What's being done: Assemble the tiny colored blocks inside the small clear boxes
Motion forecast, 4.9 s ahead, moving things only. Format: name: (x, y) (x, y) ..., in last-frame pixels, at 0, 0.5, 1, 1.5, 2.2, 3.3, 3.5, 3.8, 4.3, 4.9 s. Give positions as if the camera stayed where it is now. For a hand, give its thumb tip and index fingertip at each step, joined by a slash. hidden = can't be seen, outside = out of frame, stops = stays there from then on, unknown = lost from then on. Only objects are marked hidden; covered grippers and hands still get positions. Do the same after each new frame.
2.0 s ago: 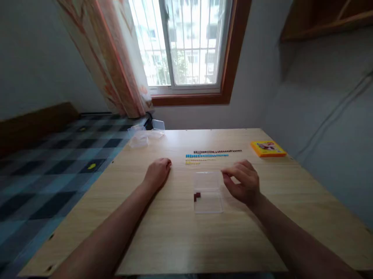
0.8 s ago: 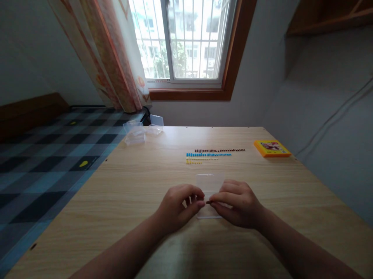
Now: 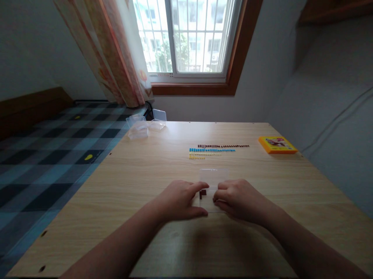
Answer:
small brown block: (214, 201) (212, 200) (208, 193) stops
left hand: (205, 215)/(207, 188) (204, 213)/(206, 187) (204, 213)/(207, 190) (205, 214)/(206, 190) (205, 214)/(207, 190) (171, 157)/(176, 161) (177, 152)/(181, 151) (189, 143)/(192, 143) (193, 140)/(196, 143) (193, 140)/(195, 144)
right hand: (219, 201)/(221, 205) (218, 201)/(220, 208) (214, 198)/(211, 200) (214, 196)/(214, 201) (214, 196)/(214, 200) (223, 183)/(219, 182) (236, 168)/(233, 167) (242, 159)/(237, 159) stops

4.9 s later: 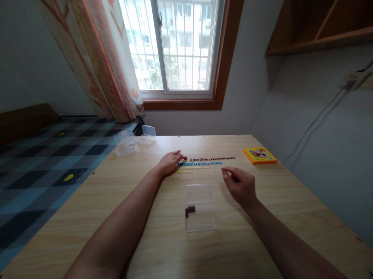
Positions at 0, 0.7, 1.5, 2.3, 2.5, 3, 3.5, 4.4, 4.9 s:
short brown block: (184, 160) hidden hidden hidden hidden (201, 223) (201, 224) (194, 218) (191, 215)
short brown block: (186, 160) (177, 166) (167, 172) stops
left hand: (182, 155)/(185, 158) (166, 172)/(169, 170) (165, 173)/(166, 171) (193, 223)/(197, 228) (196, 225)/(202, 227) (186, 212)/(189, 211) (191, 234)/(193, 212) stops
right hand: (225, 172)/(221, 170) (221, 179)/(217, 178) (219, 184)/(216, 184) (215, 200)/(211, 200) (214, 202)/(210, 202) (211, 216)/(208, 222) (208, 224)/(206, 232) (201, 221)/(200, 226) (198, 219)/(197, 222)

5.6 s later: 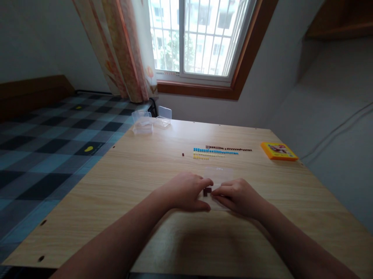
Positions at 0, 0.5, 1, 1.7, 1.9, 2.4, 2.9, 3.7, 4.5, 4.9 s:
short brown block: (183, 154) hidden hidden hidden (220, 199) (216, 201) (214, 200) (209, 194) stops
left hand: (206, 209)/(208, 191) (187, 159)/(186, 162) (181, 156)/(182, 158) (216, 195)/(217, 198) (214, 203)/(218, 204) (212, 199)/(214, 199) (207, 207)/(210, 191) (207, 207)/(210, 193) stops
right hand: (216, 198)/(214, 201) (218, 196)/(218, 201) (223, 193)/(223, 196) (231, 191)/(230, 196) (229, 197)/(229, 201) (230, 201)/(228, 208) (224, 203)/(218, 208) (218, 199)/(212, 201) (218, 202)/(212, 205) (218, 201)/(214, 207)

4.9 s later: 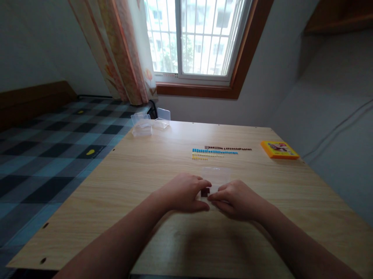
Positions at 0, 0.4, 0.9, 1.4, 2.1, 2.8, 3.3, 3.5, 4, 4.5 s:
thin brown block: (205, 147) (205, 147) (205, 147) (205, 147) (203, 146) (228, 185) (217, 196) (214, 198) stops
left hand: (206, 208)/(208, 195) (205, 209)/(207, 194) (189, 162)/(183, 174) (185, 156)/(182, 168) (186, 156)/(183, 167) (195, 166)/(187, 176) (206, 210)/(207, 192) stops
right hand: (216, 202)/(213, 208) (222, 198)/(216, 200) (227, 144)/(222, 142) (205, 144)/(205, 144) (201, 145)/(203, 145) (230, 184)/(231, 189) (221, 197)/(225, 204) (222, 198)/(223, 204) (221, 194)/(218, 198) (220, 196)/(218, 200)

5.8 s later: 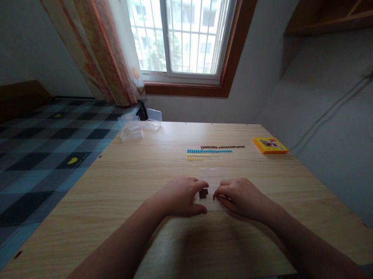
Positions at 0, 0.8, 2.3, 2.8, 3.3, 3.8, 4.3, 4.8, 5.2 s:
thin brown block: (214, 198) (207, 191) (208, 191) hidden hidden hidden hidden hidden hidden
thin brown block: (201, 148) (201, 148) (201, 148) (201, 148) (199, 147) (198, 147) (224, 167) (211, 193) (210, 191)
left hand: (204, 213)/(205, 196) (204, 212)/(205, 196) (203, 211)/(204, 195) (203, 212)/(203, 197) (202, 211)/(203, 197) (203, 210)/(202, 196) (203, 209)/(204, 193) (202, 209)/(206, 188) (203, 209)/(206, 188)
right hand: (221, 197)/(218, 202) (216, 197)/(212, 199) (221, 178)/(213, 175) (202, 146)/(201, 147) (200, 145)/(199, 145) (199, 145)/(198, 146) (226, 168)/(221, 165) (217, 195)/(212, 195) (216, 194)/(212, 198)

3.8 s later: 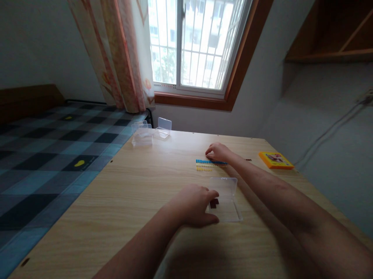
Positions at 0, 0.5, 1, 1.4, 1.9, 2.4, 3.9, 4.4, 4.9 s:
thin brown block: (207, 157) (243, 178) (225, 205) (223, 202) (221, 200) (220, 200) hidden hidden hidden
tiny brown block: (214, 158) (214, 158) (214, 158) (214, 158) (214, 158) (214, 158) (212, 156) (214, 155) (236, 204)
left hand: (216, 222)/(215, 208) (216, 221)/(216, 204) (215, 221)/(217, 199) (216, 221)/(218, 200) (216, 220)/(217, 201) (216, 220)/(217, 201) (215, 222)/(217, 208) (215, 222)/(218, 207) (216, 221)/(218, 205)
right hand: (208, 155)/(206, 156) (243, 179)/(237, 177) (228, 207)/(224, 207) (227, 206)/(223, 210) (227, 204)/(222, 208) (226, 204)/(221, 207) (213, 158)/(212, 158) (214, 156)/(213, 156) (241, 202)/(235, 205)

